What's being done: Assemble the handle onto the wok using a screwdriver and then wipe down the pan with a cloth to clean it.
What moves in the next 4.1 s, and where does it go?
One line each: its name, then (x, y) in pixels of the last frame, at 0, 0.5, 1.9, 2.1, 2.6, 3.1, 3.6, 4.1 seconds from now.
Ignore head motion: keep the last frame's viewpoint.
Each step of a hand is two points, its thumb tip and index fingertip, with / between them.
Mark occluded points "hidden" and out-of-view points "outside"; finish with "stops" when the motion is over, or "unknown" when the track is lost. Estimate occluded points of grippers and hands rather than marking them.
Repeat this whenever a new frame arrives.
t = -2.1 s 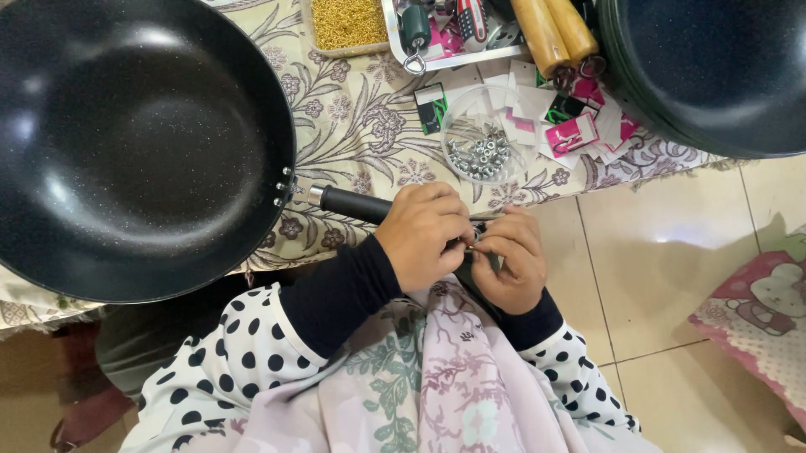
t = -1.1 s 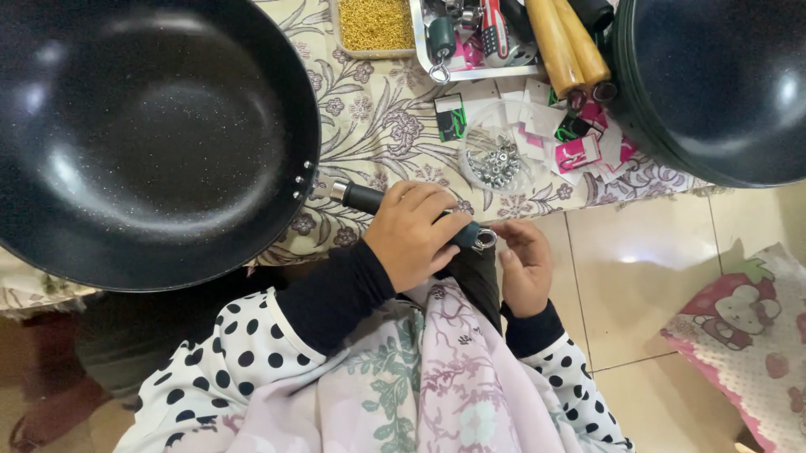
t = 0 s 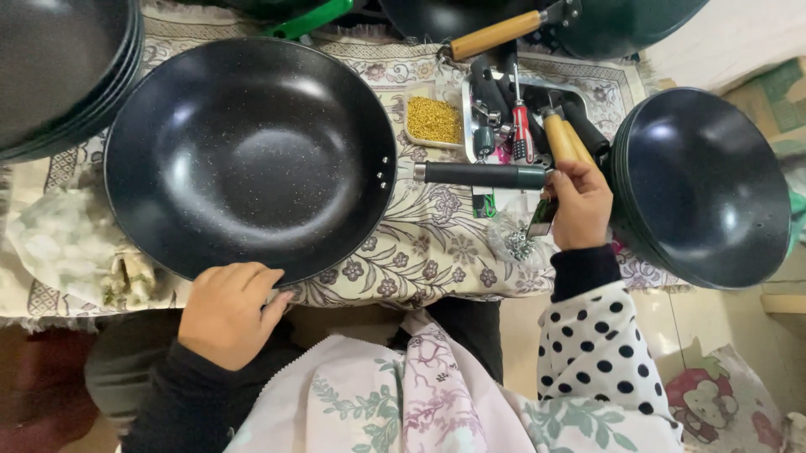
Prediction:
black speckled wok with dark handle: (252, 161) (252, 182) (325, 195) (325, 189) (286, 203) (286, 203) (286, 203) (309, 197)
crumpled whitish cloth: (78, 249) (78, 249) (78, 249) (79, 237) (62, 247) (268, 308) (317, 272) (305, 227)
left hand: (287, 294)/(279, 273) (341, 320)/(345, 284) (179, 289)/(178, 279) (167, 240)/(82, 207) (63, 283)/(15, 249) (306, 371)/(251, 311) (243, 275)/(188, 240) (227, 272)/(184, 220)
right hand: (556, 172)/(561, 163) (504, 117)/(510, 96) (420, 242)/(412, 244) (417, 242)/(408, 245) (367, 272)/(372, 271) (290, 371)/(290, 302) (340, 262)/(343, 231) (320, 228)/(321, 170)

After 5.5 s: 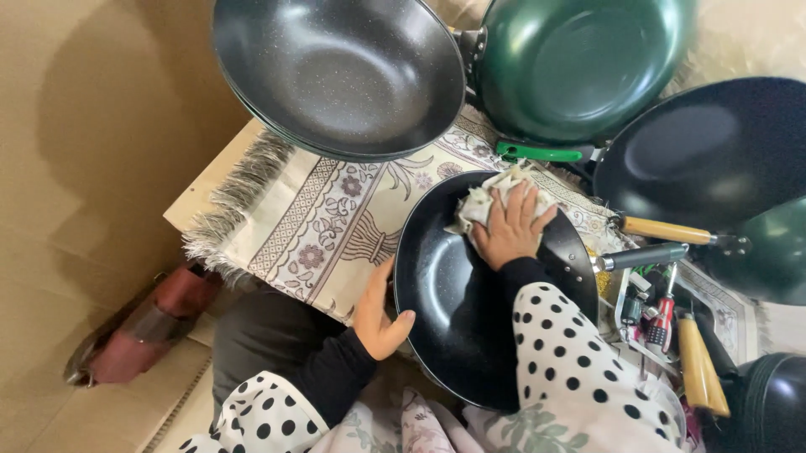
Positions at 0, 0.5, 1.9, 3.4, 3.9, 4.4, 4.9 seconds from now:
crumpled whitish cloth: (501, 206) (435, 331) (497, 313) (413, 250) (548, 299) (480, 198) (452, 326)
left hand: (413, 307)/(397, 252) (410, 304)/(397, 250) (409, 307)/(395, 251) (404, 293)/(392, 240) (406, 301)/(395, 244) (411, 293)/(395, 240) (409, 295)/(398, 241)
right hand: (473, 226)/(495, 190) (429, 345)/(422, 311) (483, 334)/(481, 293) (396, 285)/(401, 229) (530, 332)/(532, 289) (450, 228)/(462, 188) (433, 356)/(420, 312)

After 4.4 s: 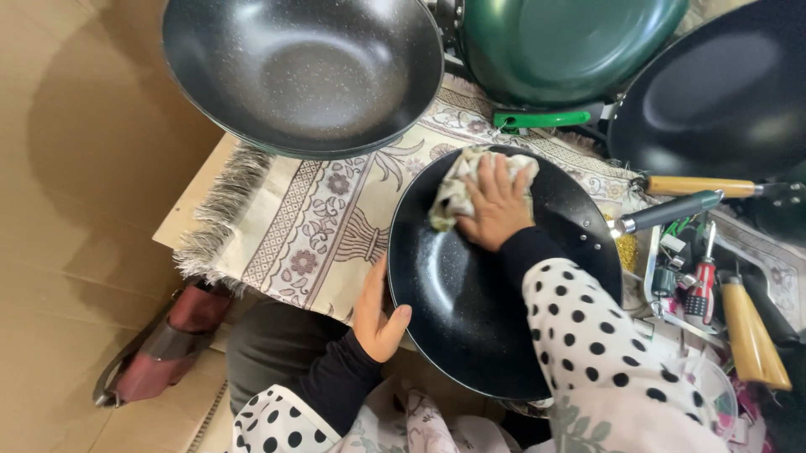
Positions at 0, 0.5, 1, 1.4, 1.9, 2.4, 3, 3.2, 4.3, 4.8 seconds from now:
crumpled whitish cloth: (481, 186) (459, 327) (491, 244) (449, 320) (486, 245) (494, 317) (478, 176) (428, 202) (518, 197) (418, 277)
right hand: (456, 221)/(464, 176) (446, 360)/(430, 313) (462, 274)/(475, 218) (442, 351)/(435, 303) (462, 280)/(471, 223) (481, 357)/(485, 309) (444, 203)/(463, 158) (404, 226)/(421, 171) (489, 220)/(497, 178) (417, 312)/(403, 262)

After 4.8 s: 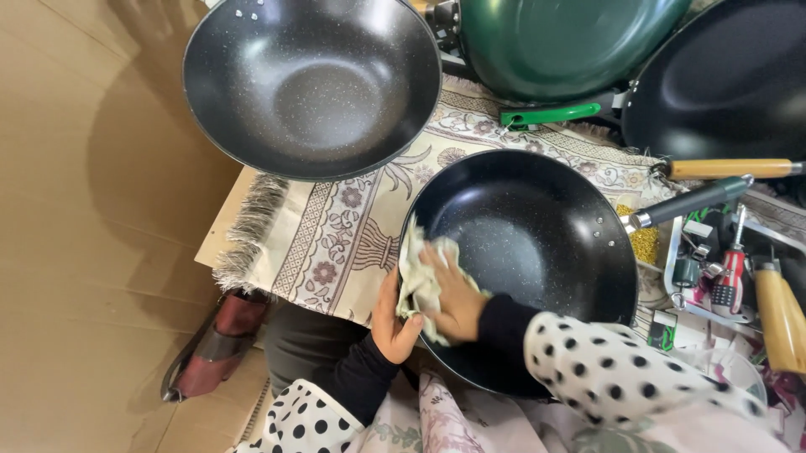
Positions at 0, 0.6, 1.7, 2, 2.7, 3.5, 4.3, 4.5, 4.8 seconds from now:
black speckled wok with dark handle: (518, 273) (521, 278) (526, 284) (527, 280) (528, 286) (517, 288) (461, 316) (459, 315) (453, 311)
crumpled whitish cloth: (428, 279) (527, 258) (576, 232) (489, 199) (514, 353) (463, 363) (614, 298) (651, 291) (644, 297)
left hand: (416, 315)/(393, 262) (420, 319)/(400, 263) (427, 321)/(405, 265) (423, 318)/(400, 265) (420, 322)/(396, 269) (420, 308)/(394, 268) (360, 321)/(354, 275) (359, 318)/(354, 275) (356, 312)/(347, 269)
right hand: (428, 313)/(413, 265) (506, 293)/(501, 241) (545, 256)/(545, 208) (461, 223)/(469, 178) (515, 390)/(498, 344) (460, 392)/(447, 340) (646, 308)/(612, 286) (661, 297)/(668, 289) (650, 300)/(642, 288)

